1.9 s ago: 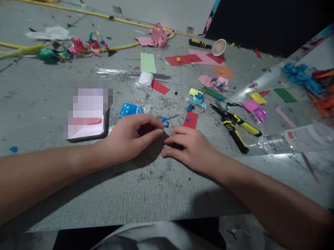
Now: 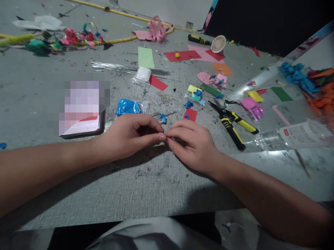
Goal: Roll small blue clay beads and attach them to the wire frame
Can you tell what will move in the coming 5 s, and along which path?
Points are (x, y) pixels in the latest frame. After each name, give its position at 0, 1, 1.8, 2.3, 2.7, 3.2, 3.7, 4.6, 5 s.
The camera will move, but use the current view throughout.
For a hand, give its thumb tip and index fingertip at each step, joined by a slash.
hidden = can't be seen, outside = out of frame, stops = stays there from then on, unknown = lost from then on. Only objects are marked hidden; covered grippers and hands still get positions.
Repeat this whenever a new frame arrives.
small light-blue clay piece: (163, 135) (162, 129) hidden hidden hidden (159, 127) (159, 127) hidden hidden
left hand: (165, 137)/(163, 137) (158, 130)/(158, 133) (165, 146)/(163, 152) (165, 145)/(163, 148) (164, 145)/(160, 150) (159, 144)/(155, 152) (162, 142)/(159, 150) (164, 144)/(165, 148) (168, 128)/(163, 133)
right hand: (168, 137)/(165, 144) (170, 129)/(166, 134) (169, 146)/(162, 149) (168, 148)/(157, 145) (166, 146)/(159, 144) (163, 144)/(160, 144) (159, 150)/(164, 139) (165, 141)/(166, 139) (180, 129)/(175, 143)

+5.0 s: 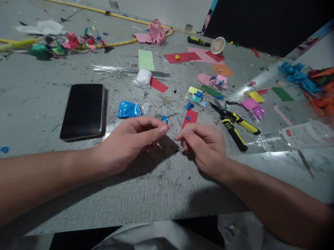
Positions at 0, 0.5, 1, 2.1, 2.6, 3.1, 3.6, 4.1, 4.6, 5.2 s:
small light-blue clay piece: hidden (173, 136) (174, 137) (174, 141) (173, 145) (175, 147) (174, 147) (174, 142) (171, 141) (168, 140)
left hand: (170, 130)/(165, 135) (177, 136)/(169, 147) (179, 137)/(171, 146) (174, 148)/(178, 144) (176, 151)/(175, 152) (180, 150)/(176, 150) (180, 149)/(176, 151) (177, 145)/(173, 147) (176, 147)/(177, 142) (176, 135)/(161, 153)
right hand: (182, 131)/(177, 145) (177, 143)/(182, 161) (173, 143)/(180, 159) (173, 146)/(190, 160) (173, 151)/(191, 165) (173, 153)/(187, 166) (173, 153)/(185, 167) (173, 148)/(187, 164) (171, 144)/(187, 157) (167, 145)/(172, 147)

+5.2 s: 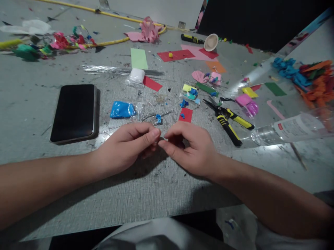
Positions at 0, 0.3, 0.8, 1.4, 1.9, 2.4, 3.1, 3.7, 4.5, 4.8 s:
small light-blue clay piece: (161, 138) hidden hidden hidden hidden hidden (168, 127) (162, 129) (156, 131) (156, 128)
left hand: (169, 133)/(154, 152) (168, 137)/(159, 152) (165, 141)/(162, 153) (161, 138)/(162, 145) (164, 138)/(164, 145) (166, 141)/(167, 144) (155, 139)/(167, 126) (159, 149)/(171, 130) (155, 131)/(150, 135) (154, 131)/(150, 138)
right hand: (160, 143)/(165, 146) (158, 146)/(157, 140) (167, 140)/(167, 149) (168, 144)/(158, 149) (161, 138)/(164, 144) (164, 138)/(166, 143) (171, 125)/(166, 129) (167, 131)/(166, 132) (171, 118)/(168, 119) (161, 129)/(168, 133)

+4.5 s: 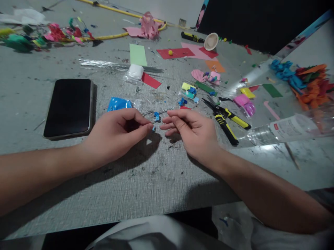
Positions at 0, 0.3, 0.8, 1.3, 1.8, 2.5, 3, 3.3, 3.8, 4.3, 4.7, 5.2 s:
left hand: (153, 129)/(148, 132) (152, 129)/(147, 136) (150, 127)/(132, 141) (149, 132)/(152, 132) (153, 133)/(153, 131) (152, 129)/(153, 129) (152, 129)/(152, 130) (152, 129)/(153, 130) (152, 129)/(152, 131) (152, 129)/(153, 130) (152, 131)/(154, 132) (151, 135)/(154, 133)
right hand: (169, 116)/(166, 116) (158, 126)/(166, 131) (161, 125)/(162, 131) (165, 119)/(168, 125) (163, 122)/(167, 132) (162, 132)/(162, 139) (158, 135)/(160, 143) (156, 136)/(163, 140) (158, 138)/(166, 136) (159, 135)/(171, 136) (160, 136)/(172, 136) (168, 144)/(170, 144)

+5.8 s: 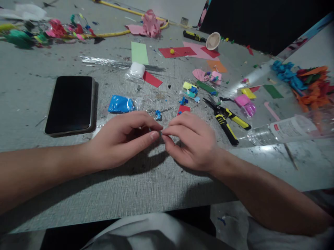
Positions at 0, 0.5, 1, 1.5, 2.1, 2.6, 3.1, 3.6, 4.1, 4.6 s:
small light-blue clay piece: hidden hidden hidden hidden hidden (155, 132) (152, 131) (149, 130) (146, 130) (148, 128)
left hand: (158, 134)/(161, 134) (158, 134)/(161, 140) (159, 136)/(163, 139) (161, 139)/(161, 145) (159, 134)/(161, 141) (158, 144)/(160, 145) (153, 129)/(153, 134) (146, 136)/(152, 129) (151, 133)/(150, 134) (154, 130)/(153, 131)
right hand: (166, 137)/(162, 142) (164, 137)/(158, 137) (165, 137)/(159, 141) (177, 122)/(177, 133) (164, 135)/(159, 137) (168, 122)/(168, 127) (158, 130)/(158, 133) (156, 134)/(152, 138) (154, 139)/(160, 142) (152, 144)/(159, 144)

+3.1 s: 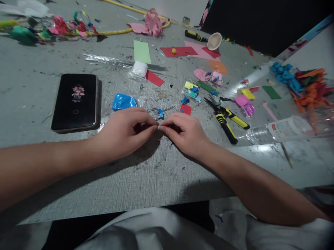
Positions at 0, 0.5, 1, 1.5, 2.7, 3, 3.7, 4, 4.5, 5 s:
small light-blue clay piece: (155, 129) (152, 129) (149, 128) (152, 126) stops
left hand: (156, 128)/(156, 132) (149, 134)/(154, 128) (154, 131)/(153, 132) (157, 128)/(155, 129) stops
right hand: (161, 128)/(161, 131) (159, 132)/(155, 136) (157, 137)/(163, 140) (155, 142)/(162, 142) (165, 128)/(168, 131) (162, 131)/(167, 132) (160, 127)/(166, 136) (158, 138)/(161, 140) (161, 134)/(166, 133) (160, 131)/(167, 133)

